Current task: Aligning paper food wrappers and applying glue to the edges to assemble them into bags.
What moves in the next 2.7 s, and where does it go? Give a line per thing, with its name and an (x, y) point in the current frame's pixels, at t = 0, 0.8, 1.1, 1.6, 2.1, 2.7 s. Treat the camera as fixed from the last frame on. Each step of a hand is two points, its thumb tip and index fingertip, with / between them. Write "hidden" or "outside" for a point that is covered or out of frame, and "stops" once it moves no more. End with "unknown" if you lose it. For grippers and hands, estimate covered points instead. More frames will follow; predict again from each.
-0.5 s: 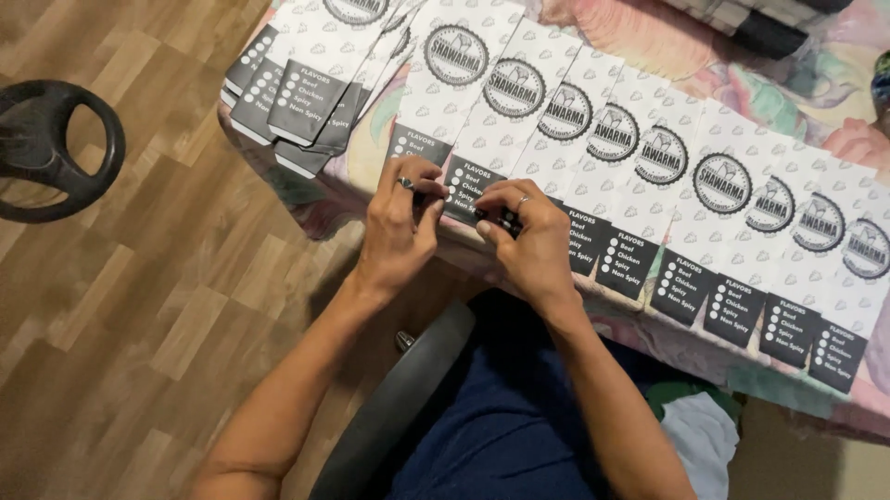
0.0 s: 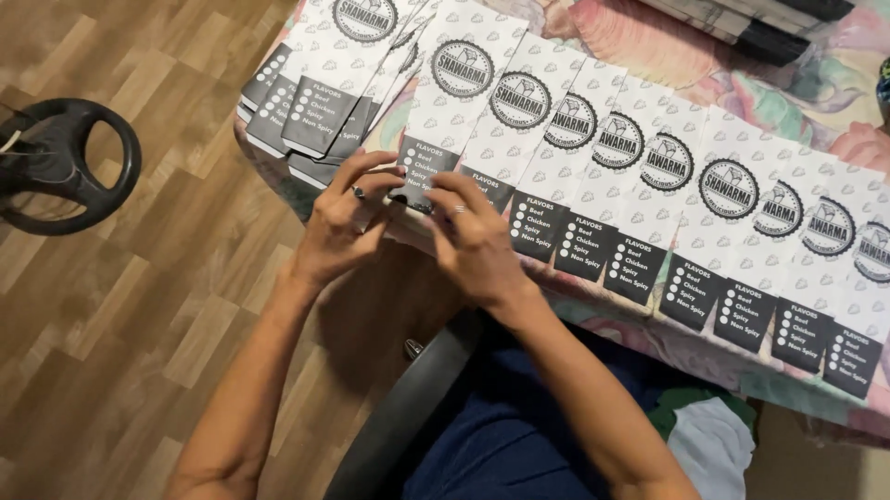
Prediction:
white and black shawarma wrapper: (449, 103) (448, 110) (445, 111) (451, 110) (502, 134) hidden
left hand: (391, 205)/(406, 183) (403, 191)/(390, 190) (404, 195)/(389, 165) (402, 187)/(375, 144) (457, 191)/(453, 157) (684, 471)/(711, 453)
right hand: (426, 219)/(425, 197) (429, 203)/(439, 212) (417, 204)/(430, 188) (426, 209)/(432, 187) (486, 245)/(492, 215) (697, 479)/(718, 463)

